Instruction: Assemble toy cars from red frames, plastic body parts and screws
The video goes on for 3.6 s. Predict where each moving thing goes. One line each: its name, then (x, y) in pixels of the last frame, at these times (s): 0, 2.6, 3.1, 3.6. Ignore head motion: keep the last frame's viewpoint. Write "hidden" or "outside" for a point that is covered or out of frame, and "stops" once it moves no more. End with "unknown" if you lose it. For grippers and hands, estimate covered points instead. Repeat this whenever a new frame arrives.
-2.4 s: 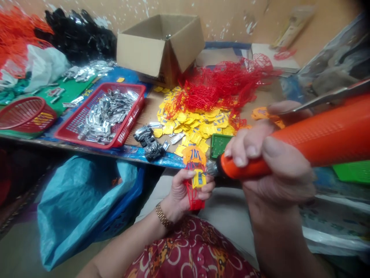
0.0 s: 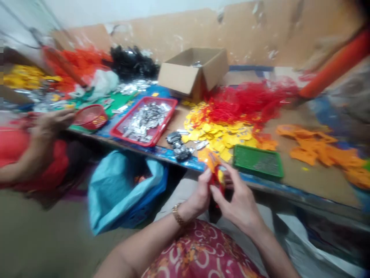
black toy car chassis: (178, 146) hidden hidden (184, 177)

